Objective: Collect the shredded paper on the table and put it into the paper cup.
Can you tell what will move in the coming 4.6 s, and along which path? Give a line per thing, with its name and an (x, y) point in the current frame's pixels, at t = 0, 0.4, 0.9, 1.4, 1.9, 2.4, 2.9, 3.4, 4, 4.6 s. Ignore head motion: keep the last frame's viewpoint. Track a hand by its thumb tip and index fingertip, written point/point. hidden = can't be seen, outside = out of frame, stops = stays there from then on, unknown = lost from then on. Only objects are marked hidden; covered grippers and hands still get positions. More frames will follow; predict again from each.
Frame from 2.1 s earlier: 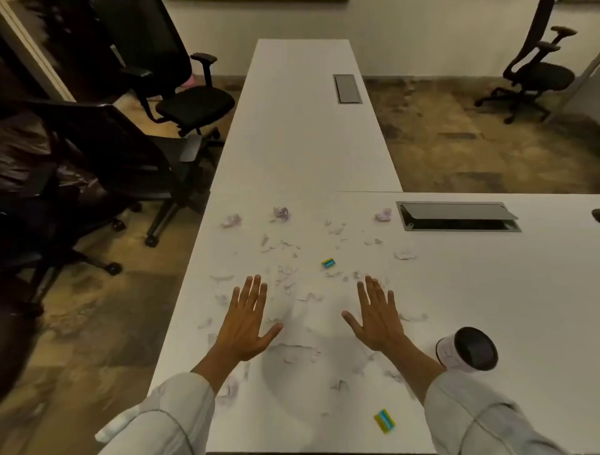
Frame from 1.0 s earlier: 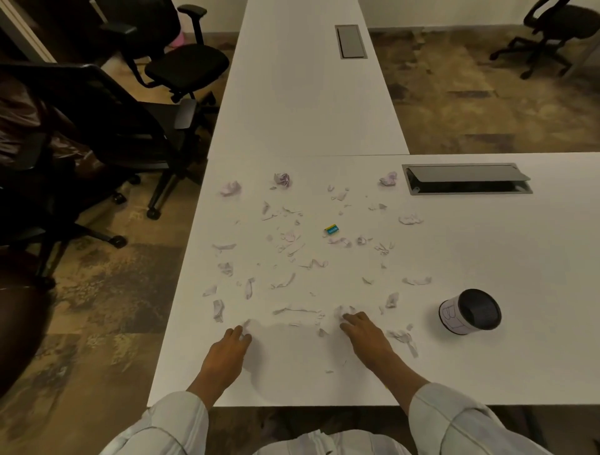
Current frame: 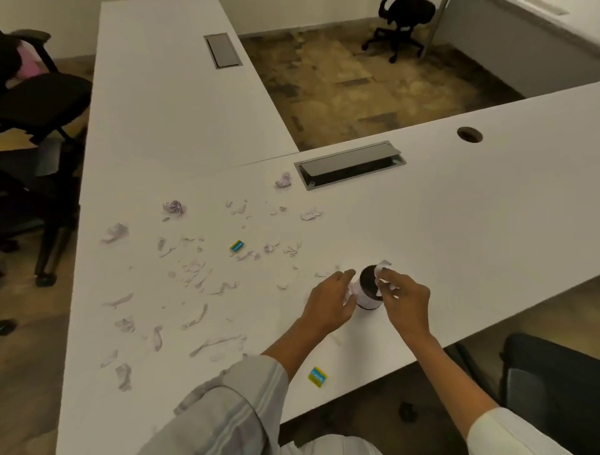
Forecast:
bunch of shredded paper: (382, 269) (410, 268) (374, 277) (376, 286) (376, 286) (376, 286) hidden hidden hidden hidden
bunch of shredded paper: (305, 311) (392, 280) hidden hidden hidden hidden hidden hidden hidden hidden
twisted paper scrap: (326, 333) (326, 333) (326, 333) (326, 333) (303, 352) (323, 307) (376, 278) hidden hidden hidden
left hand: (356, 294)/(352, 269) (397, 290)/(384, 254) (338, 305)/(315, 262) (306, 361)/(278, 309) (259, 398)/(262, 353) (258, 390)/(266, 371) (253, 406)/(261, 377) (285, 321)/(288, 298) (380, 288)/(378, 266) (232, 385)/(189, 349)
right hand: (380, 284)/(379, 275) (402, 277)/(403, 266) (378, 285)/(373, 274) (325, 346)/(328, 310) (331, 385)/(312, 362) (333, 320)/(328, 308) (372, 281)/(375, 270) (354, 319)/(355, 306) (357, 352)/(358, 342) (302, 335)/(329, 309)

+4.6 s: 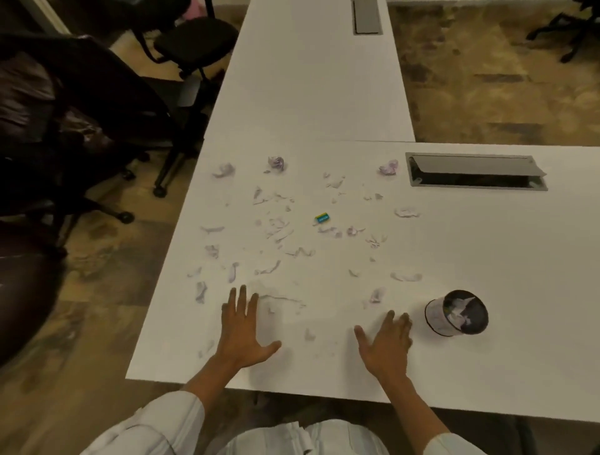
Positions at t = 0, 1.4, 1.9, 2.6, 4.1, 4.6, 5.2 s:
yellow and blue wrapper: (322, 218) (322, 218) (322, 218) (296, 279) (327, 257) stops
long paper shreds: (281, 299) (281, 299) (281, 299) (278, 298) (461, 289) (466, 306) hidden
bunch of shredded paper: (341, 231) (341, 231) (341, 231) hidden (493, 304) (479, 312) hidden
left hand: (282, 342)/(255, 293) (245, 326)/(213, 286) (259, 305)/(254, 251) (263, 308)/(277, 279) (455, 291)/(457, 300) (471, 311)/(458, 296) (381, 309)/(374, 266)
right hand: (358, 327)/(394, 314) (291, 301)/(313, 277) (328, 244)/(347, 222) (288, 308)/(290, 281) (493, 297)/(492, 292) (485, 317)/(489, 300) (417, 298)/(417, 279)

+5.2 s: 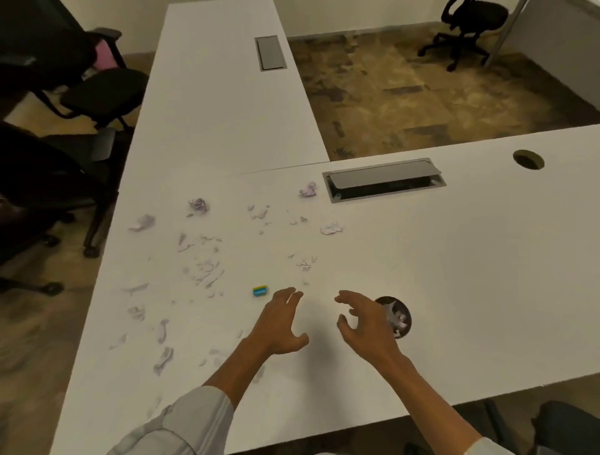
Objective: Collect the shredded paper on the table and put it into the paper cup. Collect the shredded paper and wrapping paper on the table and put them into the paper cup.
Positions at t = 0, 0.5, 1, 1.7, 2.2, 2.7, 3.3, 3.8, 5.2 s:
yellow and blue wrapper: (260, 291) (260, 291) (240, 317) (257, 353) (305, 316) (387, 310) hidden hidden hidden
dark-marked crumpled paper ball: (198, 205) (198, 205) (198, 205) (198, 205) (198, 205) (198, 205) (198, 205) (198, 205) (214, 221)
purplish crumpled paper ball: (308, 190) (308, 190) (308, 190) (308, 190) (308, 190) (308, 190) (308, 190) (308, 190) (254, 206)
left hand: (310, 335)/(300, 292) (181, 413)/(151, 354) (147, 421)/(166, 358) (148, 437)/(158, 416) (236, 331)/(244, 326) (380, 309)/(381, 303) (336, 309)/(321, 275) (223, 278)/(201, 245) (225, 240)/(219, 210)
right hand: (340, 317)/(336, 297) (272, 283)/(296, 256) (227, 353)/(229, 316) (274, 373)/(253, 368) (293, 320)/(295, 312) (390, 297)/(391, 296) (368, 285)/(369, 279) (311, 239)/(332, 226) (239, 222)/(242, 205)

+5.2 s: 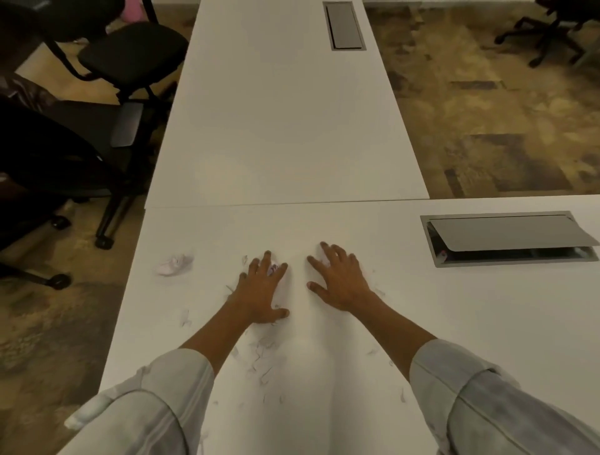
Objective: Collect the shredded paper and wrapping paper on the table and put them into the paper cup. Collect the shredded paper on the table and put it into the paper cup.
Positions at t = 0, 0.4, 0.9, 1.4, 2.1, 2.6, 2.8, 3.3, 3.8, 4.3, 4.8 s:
dark-marked crumpled paper ball: (271, 270) (266, 304) (274, 358) (322, 379) outside outside hidden hidden hidden hidden hidden
purplish crumpled paper ball: (324, 253) (360, 294) hidden hidden outside outside outside hidden hidden hidden hidden
bunch of shredded paper: hidden hidden (407, 346) (407, 346) (407, 346) (407, 346) (407, 346) (407, 346) (407, 346) (407, 346) (388, 347)
left hand: (289, 310)/(283, 261) (284, 343)/(278, 296) (250, 412)/(267, 391) (313, 397)/(327, 359) outside outside outside outside/(429, 448) outside outside outside/(144, 406)
right hand: (309, 283)/(312, 255) (353, 319)/(355, 290) (396, 399)/(385, 394) (408, 400)/(396, 393) outside outside outside outside outside outside (366, 366)/(396, 338)

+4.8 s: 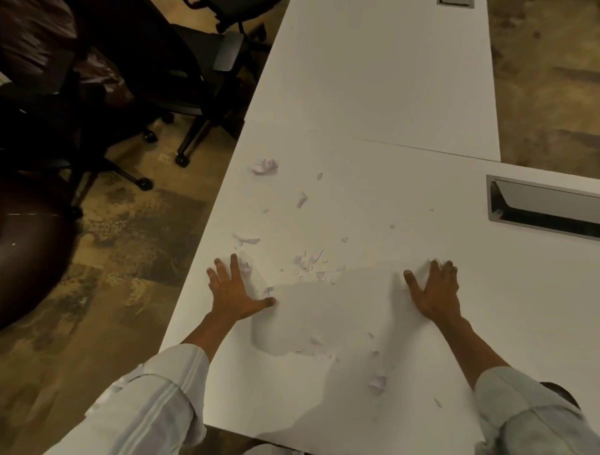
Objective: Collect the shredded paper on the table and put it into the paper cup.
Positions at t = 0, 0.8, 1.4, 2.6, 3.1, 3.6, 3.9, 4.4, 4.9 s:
bunch of shredded paper: (427, 272) (313, 257) hidden (470, 364) outside outside (586, 418) (578, 432) hidden
bunch of shredded paper: (244, 268) (256, 250) (289, 318) (423, 356) (574, 433) (574, 427) (566, 425) hidden hidden
left hand: (276, 297)/(233, 256) (289, 290)/(263, 245) (309, 358)/(300, 305) (412, 354)/(415, 361) (573, 427)/(568, 426) (586, 445)/(598, 383) (577, 445)/(584, 380) (552, 452)/(582, 397) (525, 444)/(548, 370)
right hand: (407, 273)/(436, 265) (308, 279)/(303, 263) (357, 377)/(356, 330) (469, 363)/(467, 355) outside outside (582, 421)/(574, 407) (594, 437)/outside (535, 432)/(547, 400)

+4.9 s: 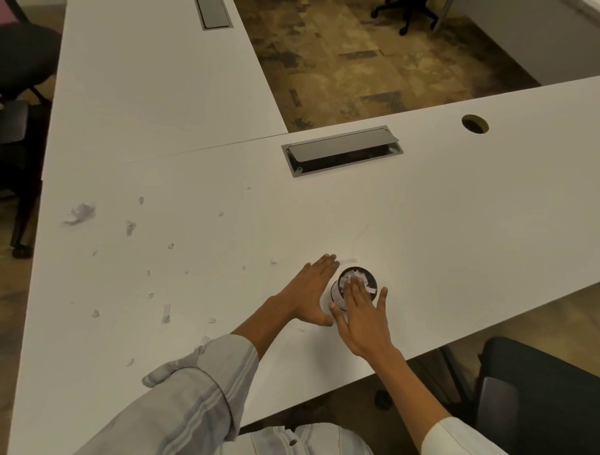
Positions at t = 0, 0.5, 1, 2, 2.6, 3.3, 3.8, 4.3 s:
white crumpled paper wad: (81, 214) (81, 214) (81, 214) (81, 214) (78, 213) hidden hidden (157, 294)
left hand: (335, 316)/(335, 258) (281, 315)/(270, 258) (197, 369)/(158, 328) (105, 323)/(54, 304) (91, 235)/(72, 198) (106, 269)/(102, 250) (112, 341)/(116, 314) (169, 293)/(163, 286)
right hand: (336, 303)/(349, 279) (407, 272)/(398, 267) (288, 358)/(303, 334) (225, 255)/(247, 231) (115, 229)/(132, 198) (135, 255)/(122, 248) (185, 304)/(173, 289) (215, 281)/(210, 281)

